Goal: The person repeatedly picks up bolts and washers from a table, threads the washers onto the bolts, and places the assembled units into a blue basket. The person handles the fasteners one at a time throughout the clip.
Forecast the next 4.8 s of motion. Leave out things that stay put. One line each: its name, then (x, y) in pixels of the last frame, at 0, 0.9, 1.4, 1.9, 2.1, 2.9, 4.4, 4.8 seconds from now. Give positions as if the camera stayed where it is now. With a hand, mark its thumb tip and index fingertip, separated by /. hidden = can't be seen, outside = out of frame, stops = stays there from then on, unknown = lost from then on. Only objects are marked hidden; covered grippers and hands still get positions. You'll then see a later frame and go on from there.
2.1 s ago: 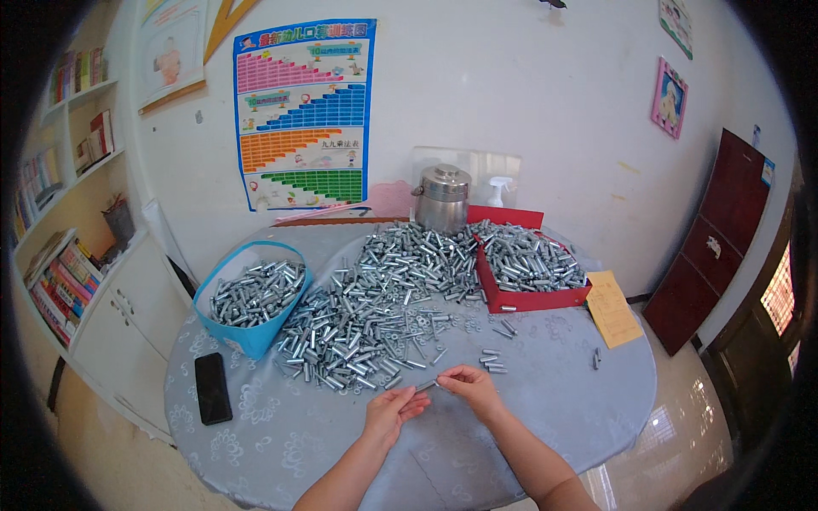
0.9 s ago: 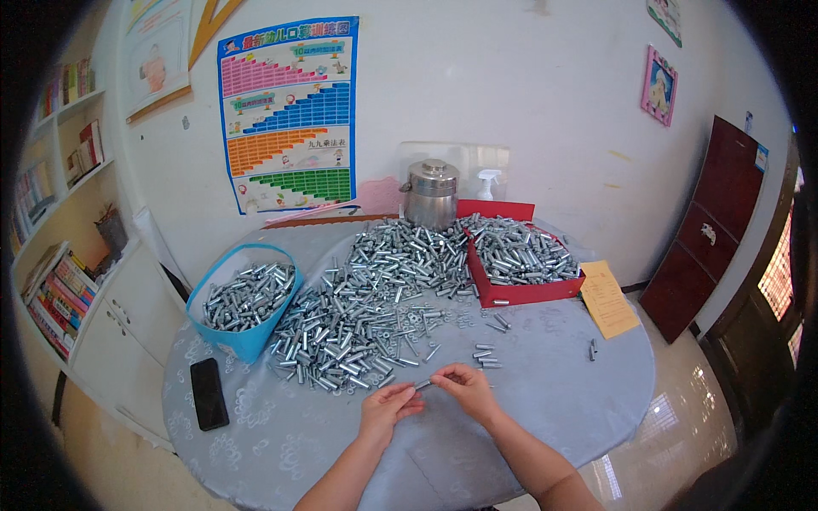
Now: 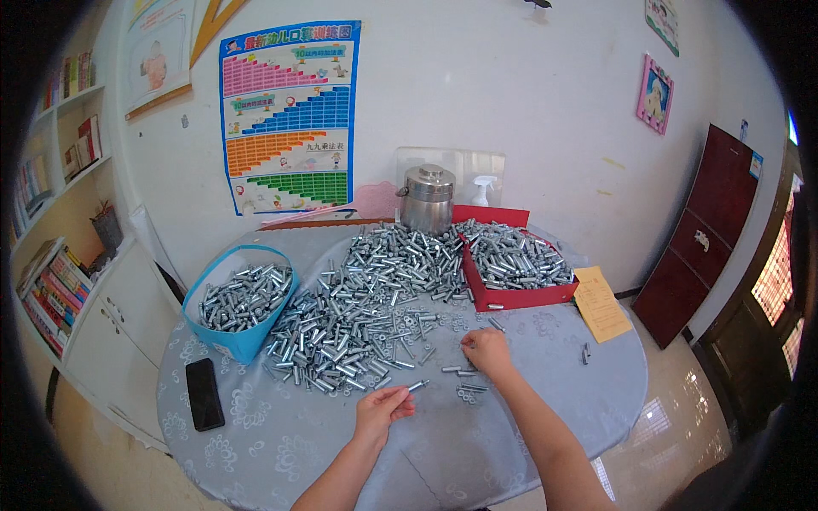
right hand: (464, 348)/(467, 342) (437, 382)/(433, 379) (459, 379)/(459, 375) (456, 398)/(462, 388) (444, 390)/(445, 381) (435, 390)/(434, 383) stops

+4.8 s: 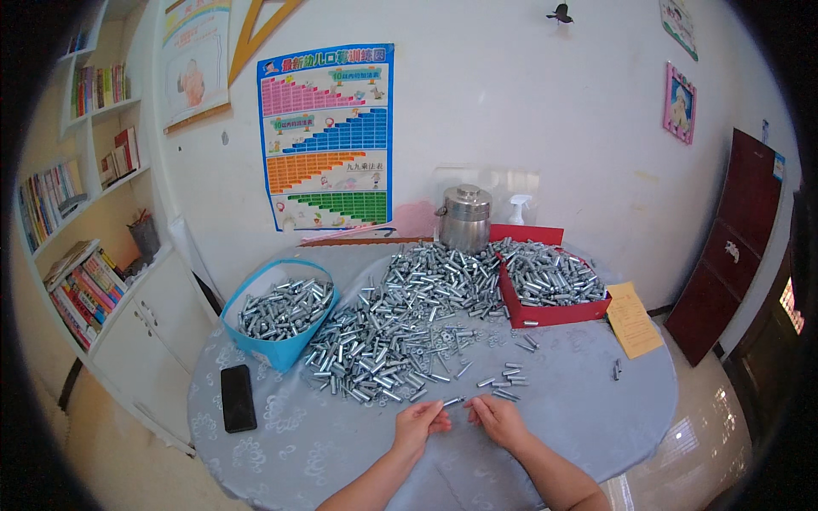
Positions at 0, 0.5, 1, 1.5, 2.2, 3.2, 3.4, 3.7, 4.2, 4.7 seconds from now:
silver expansion bolt with sleeve: (451, 402) (457, 404) (428, 384) (299, 307) hidden hidden hidden hidden hidden hidden
thin silver bolt: hidden hidden hidden hidden hidden hidden hidden (435, 399) (435, 413) (435, 416)
silver metal sleeve: (486, 382) (486, 382) (486, 382) (486, 382) (486, 382) (476, 388) (474, 386) (471, 383) (453, 407) (450, 412)
left hand: (438, 403)/(442, 406) (445, 403)/(447, 406) (418, 387)/(421, 386) (308, 315)/(303, 306) (428, 387)/(426, 377) (445, 391)/(446, 386) (460, 403)/(463, 393) (430, 384)/(433, 376) (440, 401)/(445, 404) (432, 395)/(444, 397)
right hand: (474, 404)/(468, 396) (471, 403)/(468, 399) (478, 397)/(473, 394) (476, 399)/(473, 392) (492, 385)/(491, 377) (474, 399)/(476, 384) (469, 406)/(471, 393) (480, 393)/(482, 382) (465, 411)/(463, 400) (464, 415)/(461, 406)

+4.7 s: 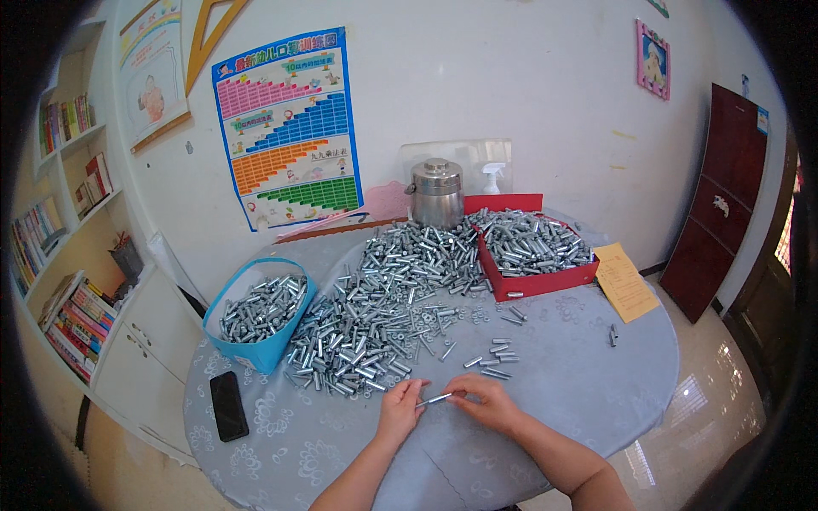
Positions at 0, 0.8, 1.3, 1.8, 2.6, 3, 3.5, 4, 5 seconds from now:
thin silver bolt: (423, 404) (430, 396) (435, 392) (419, 387) stops
silver metal sleeve: (437, 399) (442, 393) (445, 390) (420, 385) stops
left hand: (417, 381)/(431, 383) (424, 385)/(446, 398) (433, 394)/(437, 389) (412, 392)/(416, 387) stops
right hand: (453, 400)/(448, 391) (434, 424)/(427, 413) (455, 386)/(449, 385) (454, 330)/(460, 318) (484, 334)/(486, 328) (453, 318)/(458, 308) (514, 242)/(514, 243) (455, 322)/(457, 304) (426, 318)/(425, 307)

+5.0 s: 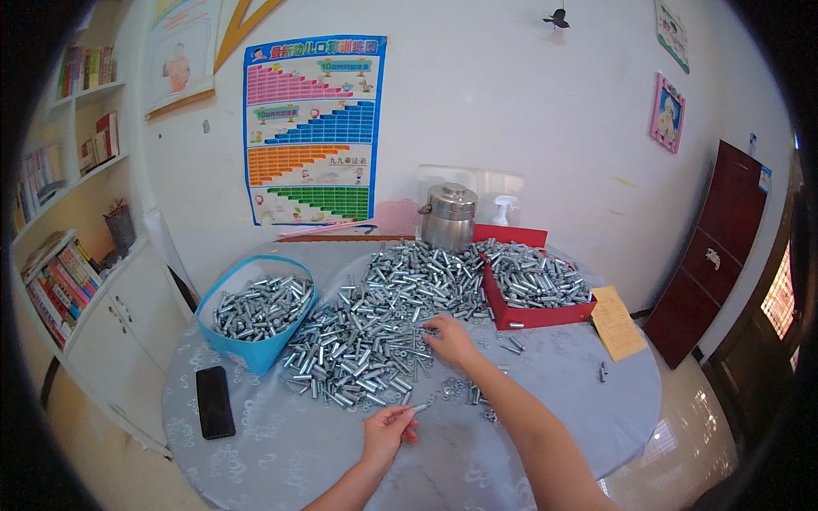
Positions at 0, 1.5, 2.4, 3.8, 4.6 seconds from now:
thin silver bolt: (417, 410) (463, 450) (457, 445) stops
silver metal sleeve: (421, 408) (467, 451) (461, 445) stops
left hand: (410, 412)/(412, 409) (459, 452)/(463, 446) (452, 448)/(455, 443) stops
right hand: (427, 338)/(427, 327) (493, 423)/(488, 397) (461, 398)/(459, 392) (486, 418)/(479, 408) (508, 397)/(503, 386)

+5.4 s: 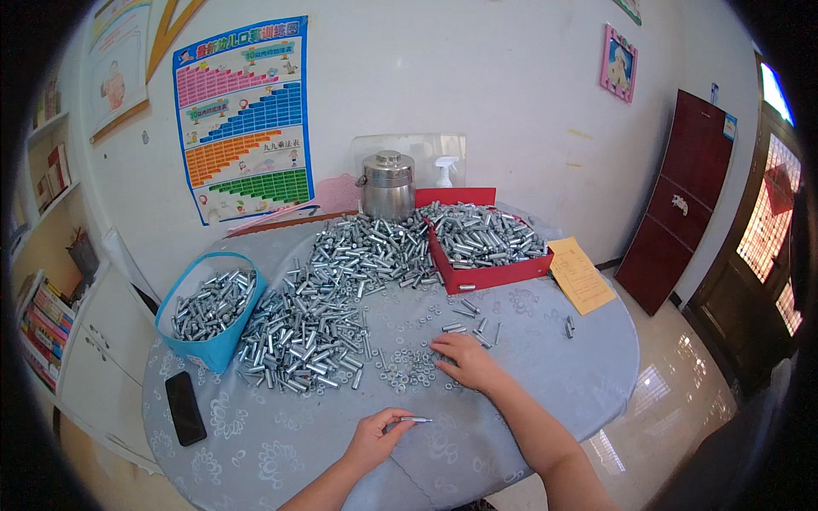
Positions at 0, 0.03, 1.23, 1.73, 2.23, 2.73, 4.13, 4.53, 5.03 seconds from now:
thin silver bolt: (417, 420) (417, 420) (412, 417) (416, 417) (353, 386) (355, 385) (354, 383) (353, 383) (362, 385)
silver metal sleeve: (421, 420) (421, 420) (416, 417) (420, 417) (357, 383) (358, 382) (357, 382) (355, 382) (364, 384)
left hand: (409, 424)/(410, 417) (409, 425)/(410, 417) (410, 421)/(411, 414) (413, 422)/(415, 415) (349, 390)/(352, 384) (348, 388)/(349, 385) (345, 387)/(348, 384) (345, 386)/(347, 384) (352, 389)/(355, 384)
right hand: (444, 360)/(441, 347) (440, 361)/(437, 348) (380, 364)/(394, 357) (420, 329)/(422, 320) (404, 427)/(388, 392) (399, 411)/(399, 372) (422, 390)/(424, 352) (488, 408)/(488, 400) (454, 381)/(458, 376)

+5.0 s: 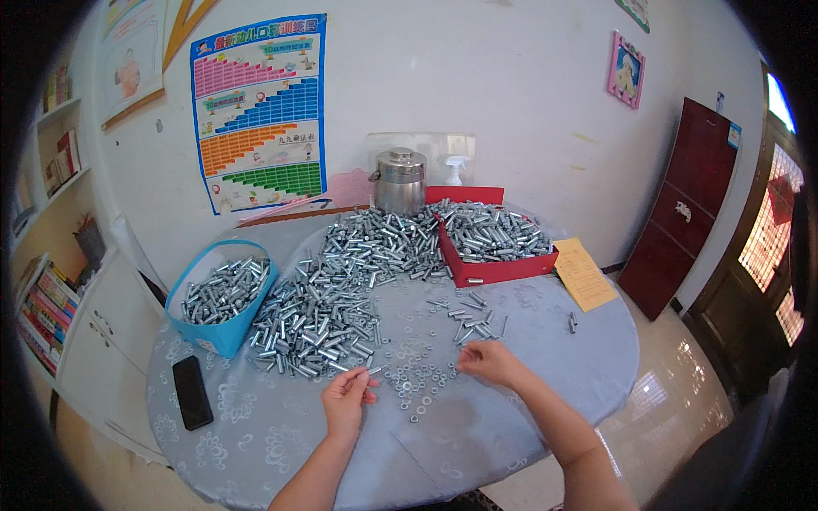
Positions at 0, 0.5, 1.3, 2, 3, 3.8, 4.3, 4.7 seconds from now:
thin silver bolt: (372, 372) (369, 375) (378, 379) (386, 381) (398, 387) (401, 391) (400, 383) (385, 379)
silver metal sleeve: (374, 370) (373, 373) (381, 378) (389, 380) (400, 386) (402, 389) (402, 382) (388, 378)
small silver washer: hidden hidden hidden (419, 386) (410, 380) (409, 385) (412, 379) (394, 375)
left hand: (363, 375)/(365, 371) (360, 377)/(364, 373) (370, 382)/(373, 376) (376, 385)/(380, 379) (383, 390)/(391, 388) (385, 391)/(395, 388) (385, 389)/(390, 385) (374, 385)/(380, 379)
right hand: (461, 371)/(464, 366) (434, 385)/(436, 378) (431, 403)/(433, 396) (427, 394)/(422, 383) (418, 387)/(414, 375) (418, 386)/(412, 378) (419, 385)/(416, 378) (421, 423)/(415, 413)

